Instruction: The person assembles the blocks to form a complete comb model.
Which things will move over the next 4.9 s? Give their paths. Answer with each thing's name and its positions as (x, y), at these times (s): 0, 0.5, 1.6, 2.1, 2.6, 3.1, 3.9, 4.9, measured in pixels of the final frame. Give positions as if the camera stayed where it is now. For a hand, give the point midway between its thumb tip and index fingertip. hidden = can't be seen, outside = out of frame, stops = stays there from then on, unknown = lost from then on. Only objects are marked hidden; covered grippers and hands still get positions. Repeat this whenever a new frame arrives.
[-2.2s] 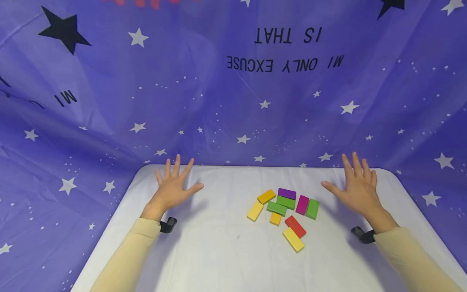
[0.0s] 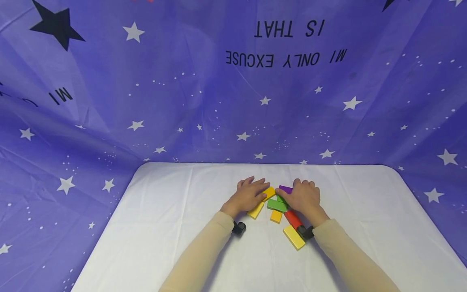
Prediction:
orange-yellow rectangular block: (267, 193) (269, 194) (262, 190) (258, 188) (240, 184) (226, 182) stops
left hand: (267, 189) (268, 192) (263, 192) (259, 187) (241, 184) (226, 183) (226, 186) (222, 185)

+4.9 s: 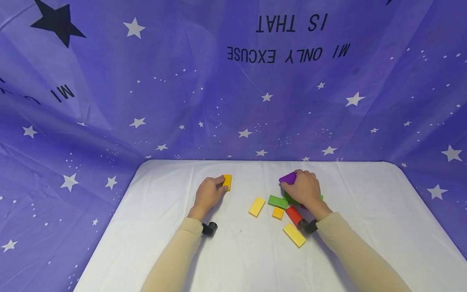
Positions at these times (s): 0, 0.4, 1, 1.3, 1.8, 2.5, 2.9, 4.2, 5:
purple rectangular block: (288, 179) (282, 173) (270, 168) (262, 167) (249, 167) (238, 166) (233, 165) (229, 168) (228, 168)
right hand: (289, 179) (282, 173) (268, 169) (261, 167) (247, 167) (236, 166) (231, 165) (227, 169) (227, 169)

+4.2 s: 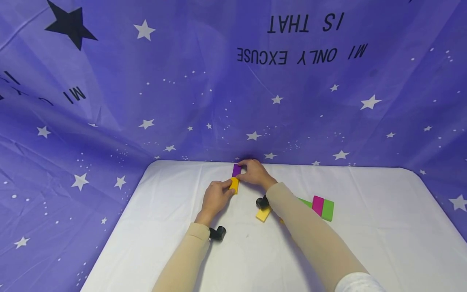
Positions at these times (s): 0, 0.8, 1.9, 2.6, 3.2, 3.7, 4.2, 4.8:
light yellow rectangular block: (264, 212) (264, 212) (264, 212) (264, 212) (263, 210) (263, 209) (262, 207) (253, 203)
left hand: (230, 185) (231, 185) (229, 181) (234, 175) stops
right hand: (235, 171) (235, 172) (261, 177) (266, 208) (262, 214) (260, 212) (259, 209) (250, 205)

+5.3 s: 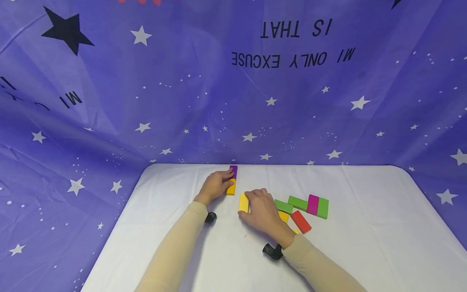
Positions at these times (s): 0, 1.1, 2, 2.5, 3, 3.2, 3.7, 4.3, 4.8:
light yellow rectangular block: (244, 203) (231, 202) stops
right hand: (241, 204) (228, 204) (226, 204) (226, 204) (227, 202) (231, 199) (251, 199) (274, 212) (282, 221)

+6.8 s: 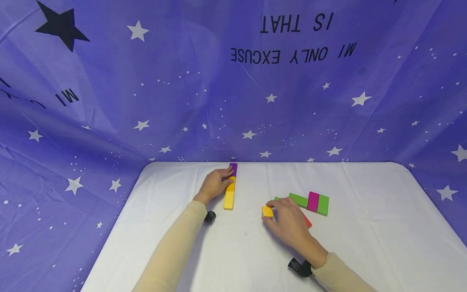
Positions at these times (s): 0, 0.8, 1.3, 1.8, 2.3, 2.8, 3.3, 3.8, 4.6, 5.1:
small orange-yellow square block: (268, 212) (246, 209) (235, 210) (229, 214) stops
right hand: (264, 214) (241, 212) (229, 212) (225, 216) (223, 218) (222, 217) (222, 216) (224, 215) (232, 209) (249, 201)

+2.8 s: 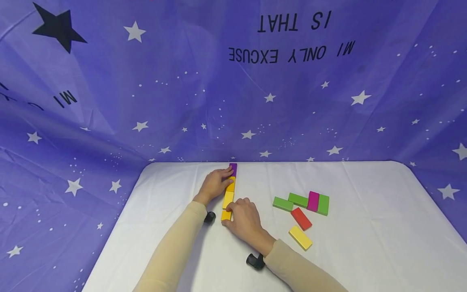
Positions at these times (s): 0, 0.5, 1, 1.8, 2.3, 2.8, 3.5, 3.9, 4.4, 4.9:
green rectangular block: (283, 204) (283, 204) (283, 204) (283, 204) (283, 204) (283, 204) (283, 203) (276, 205) (272, 207) (272, 205)
right hand: (222, 217) (222, 217) (224, 215) (231, 209) (249, 201) (269, 197) (280, 202) (274, 206) stops

